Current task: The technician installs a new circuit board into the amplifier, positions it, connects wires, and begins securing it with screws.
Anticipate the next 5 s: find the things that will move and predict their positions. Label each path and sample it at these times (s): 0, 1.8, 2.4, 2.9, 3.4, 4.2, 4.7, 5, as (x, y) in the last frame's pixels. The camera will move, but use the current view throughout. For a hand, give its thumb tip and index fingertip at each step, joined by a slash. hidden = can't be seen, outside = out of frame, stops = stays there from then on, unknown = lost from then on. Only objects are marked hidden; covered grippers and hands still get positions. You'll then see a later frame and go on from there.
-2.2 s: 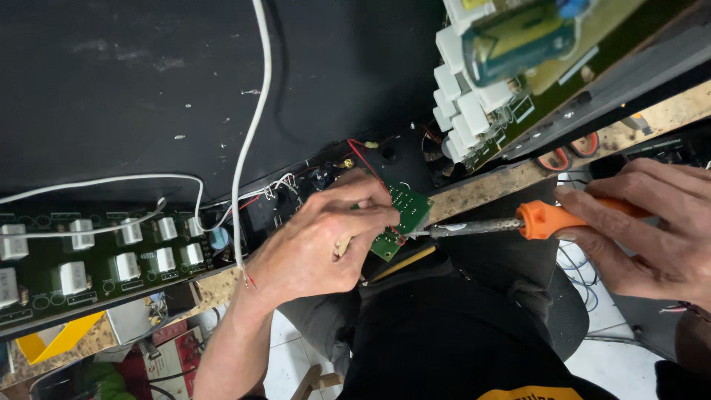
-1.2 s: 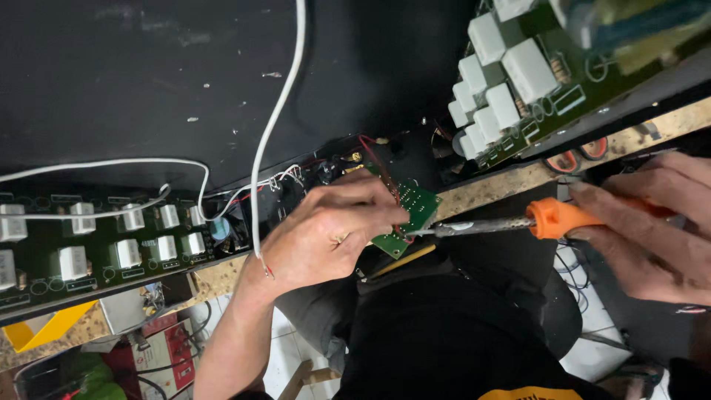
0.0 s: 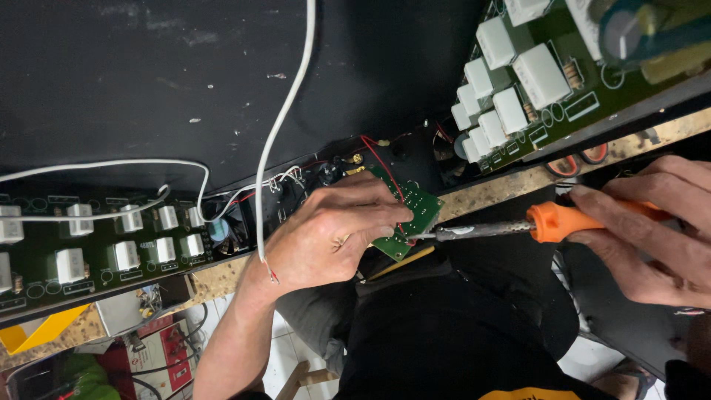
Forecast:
small green circuit board with blue relays: (408, 213) (384, 216) (363, 213) (330, 236) (304, 223) (294, 189) (304, 189) (311, 185)
thin red wire: (388, 176) (398, 202) (385, 204) (362, 199) (438, 247) (430, 229) (425, 219) (425, 219)
thin black wire: hidden (313, 259) (313, 259) (313, 259) (313, 259) (313, 259) (322, 240) (350, 246)
thin black wire: hidden hidden (311, 260) (311, 260) (311, 260) (311, 260) (319, 247) (343, 253)
left hand: (388, 218)/(413, 218) (287, 237)/(277, 194) (379, 253)/(386, 240) (304, 252)/(277, 227) (281, 239)/(259, 201) (279, 199)/(249, 173) (282, 210)/(244, 182) (284, 206)/(254, 179)
right hand: (576, 243)/(575, 189) (696, 249)/(705, 262) (419, 220)/(415, 219) (368, 187)/(320, 161) (414, 189)/(379, 188) (355, 277)/(345, 286) (316, 284)/(305, 265) (361, 285)/(342, 268)

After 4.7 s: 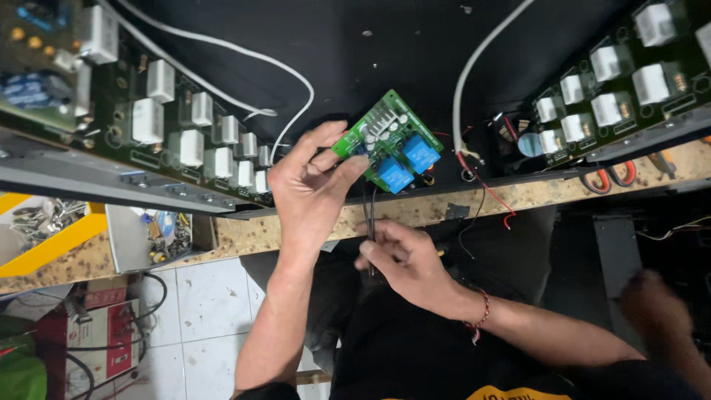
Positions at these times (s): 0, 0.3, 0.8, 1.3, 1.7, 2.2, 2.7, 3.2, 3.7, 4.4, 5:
small green circuit board with blue relays: (391, 143) (397, 142) (395, 159) (386, 163) (385, 160) (386, 160) (388, 158) stops
thin black wire: (366, 211) (400, 217) (431, 212) hidden hidden hidden hidden hidden hidden hidden hidden
thin black wire: (373, 211) (405, 215) (436, 211) hidden hidden hidden hidden hidden hidden hidden hidden
left hand: (364, 160)/(340, 123) (367, 157)/(346, 124) (361, 184)/(345, 152) (351, 186)/(336, 160) (349, 182)/(338, 158) (355, 181)/(339, 153) (355, 174)/(341, 146) (356, 173)/(343, 145) (356, 174)/(344, 145) (354, 174)/(343, 145) (350, 175)/(343, 147)
right hand: (367, 245)/(356, 226) (419, 249)/(405, 228) (449, 226)/(437, 212) (427, 215)/(415, 187) (416, 212)/(411, 180) (416, 215)/(412, 184) stops

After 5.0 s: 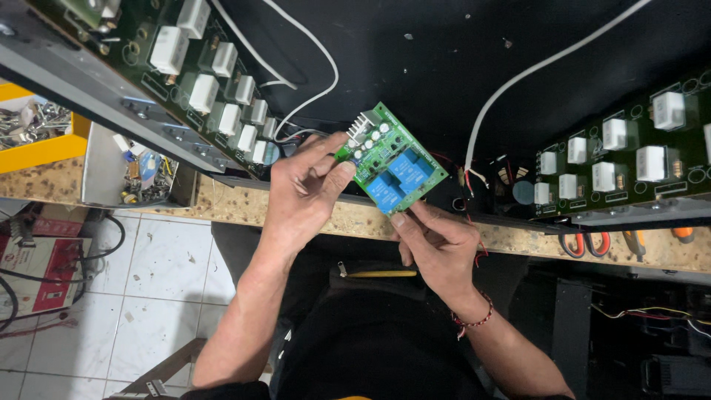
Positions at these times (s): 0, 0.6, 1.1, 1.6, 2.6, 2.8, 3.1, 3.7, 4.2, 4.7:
small green circuit board with blue relays: (389, 160) (372, 171) (349, 190) (356, 191) (364, 182) (355, 179) (374, 187) (411, 173) (400, 167) (387, 163)
thin black wire: hidden hidden hidden (397, 219) (395, 217) (390, 220) (404, 242) (429, 243) (410, 213) hidden
thin black wire: hidden hidden hidden (403, 218) (400, 216) (397, 218) (410, 241) (434, 241) (416, 213) (380, 224)
left hand: (346, 168)/(347, 139) (347, 142)/(334, 140) (358, 174)/(336, 130) (354, 186)/(347, 122) (376, 161)/(361, 108) (367, 152)/(357, 110) (398, 169)/(380, 124) (381, 248)/(405, 153) (376, 195)/(371, 158) (364, 195)/(362, 170)
right hand: (397, 220)/(402, 195) (392, 217)/(389, 205) (397, 222)/(384, 213) (406, 242)/(403, 213) (401, 239)/(400, 224) (395, 245)/(393, 231) (389, 233)/(392, 219) (441, 204)/(421, 228) (414, 235)/(403, 201) (409, 180)/(406, 135)

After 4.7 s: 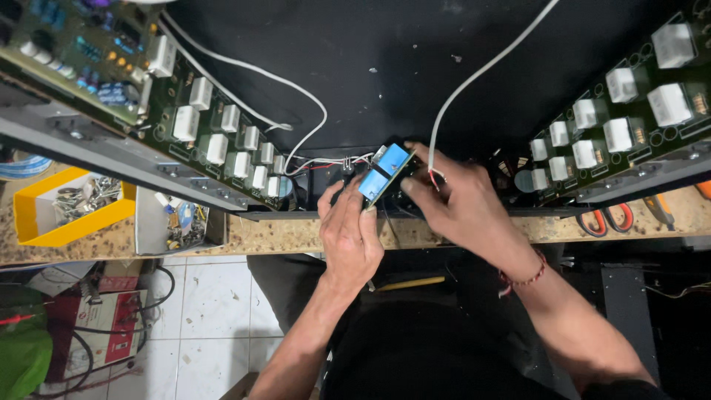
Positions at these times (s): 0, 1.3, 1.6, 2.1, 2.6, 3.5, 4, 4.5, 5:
small green circuit board with blue relays: (389, 176) (388, 183) (381, 174) (385, 169) (399, 163) (430, 166) (416, 163) (381, 166) (379, 171)
thin black wire: hidden (381, 230) (381, 230) (381, 230) (383, 226) (407, 222) (439, 211) (422, 209) (393, 224)
thin black wire: (392, 231) (392, 231) (392, 231) (392, 231) (388, 227) (411, 220) (442, 209) (420, 205) (397, 222)
left hand: (373, 208)/(369, 186) (383, 207)/(382, 186) (361, 199)/(366, 193) (364, 204)/(369, 202) (362, 199)/(373, 195) (390, 193)/(402, 186) (381, 189)/(388, 176) (355, 201)/(349, 191) (340, 207)/(332, 184)
right hand: (411, 187)/(401, 148) (398, 158)/(398, 169) (408, 148)/(388, 158) (408, 138)/(391, 145) (365, 234)/(390, 225) (413, 257)/(407, 228) (460, 239)/(451, 238) (436, 229)/(425, 210) (402, 247)/(391, 218)

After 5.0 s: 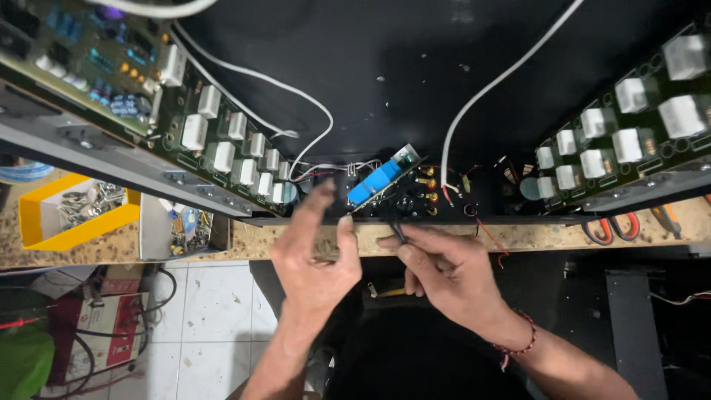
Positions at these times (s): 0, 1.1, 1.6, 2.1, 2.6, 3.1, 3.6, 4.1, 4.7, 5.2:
small green circuit board with blue relays: (383, 179) (373, 181) (383, 185) (383, 185) (383, 185) (386, 188) (419, 180) (422, 191) (413, 192) (416, 195)
thin black wire: (397, 231) (388, 237) (405, 240) (398, 234) (373, 260) stops
thin black wire: (401, 231) (398, 234) (426, 233) (418, 237) (415, 246) stops
left hand: (343, 215)/(335, 192) (352, 191)/(343, 171) (410, 263)/(414, 254) (393, 255)/(396, 252) (343, 240)/(326, 215) (374, 224)/(361, 202) (422, 203)/(410, 181) (404, 225)/(399, 145) (396, 219)/(388, 158) (363, 198)/(400, 156)
right hand: (405, 255)/(395, 226) (390, 277)/(392, 255) (422, 284)/(426, 287) (420, 297)/(415, 287) (416, 275)/(411, 255) (409, 227)/(410, 205) (433, 187)/(421, 156) (451, 198)/(444, 172) (462, 204)/(464, 162) (459, 229)/(466, 209)

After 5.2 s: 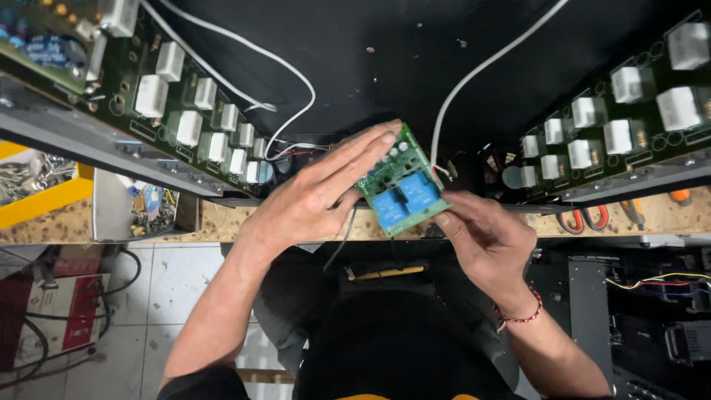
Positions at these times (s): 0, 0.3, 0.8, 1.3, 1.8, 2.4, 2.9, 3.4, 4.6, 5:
small green circuit board with blue relays: (400, 181) (401, 186) (401, 185) (401, 187) (401, 190) (383, 172) stops
thin black wire: (402, 234) (402, 234) (402, 234) (402, 234) (402, 234) (402, 234) (401, 215) (446, 181) (432, 199) (437, 195)
left hand: (345, 182)/(386, 138) (357, 176)/(397, 144) (351, 174)/(406, 145) (358, 177)/(410, 147) (380, 182)/(413, 148) (369, 188)/(408, 155) (340, 191)/(392, 135) (358, 185)/(391, 135) (372, 200)/(393, 148) (365, 196)/(389, 151)
right hand: (441, 217)/(449, 197) (433, 225)/(448, 203) (431, 225)/(448, 207) (427, 227)/(445, 211) (428, 229)/(443, 213) (423, 217)/(428, 181) (377, 251)/(392, 219) (446, 191)/(440, 206) (436, 211)/(418, 199) (447, 197)/(433, 192)

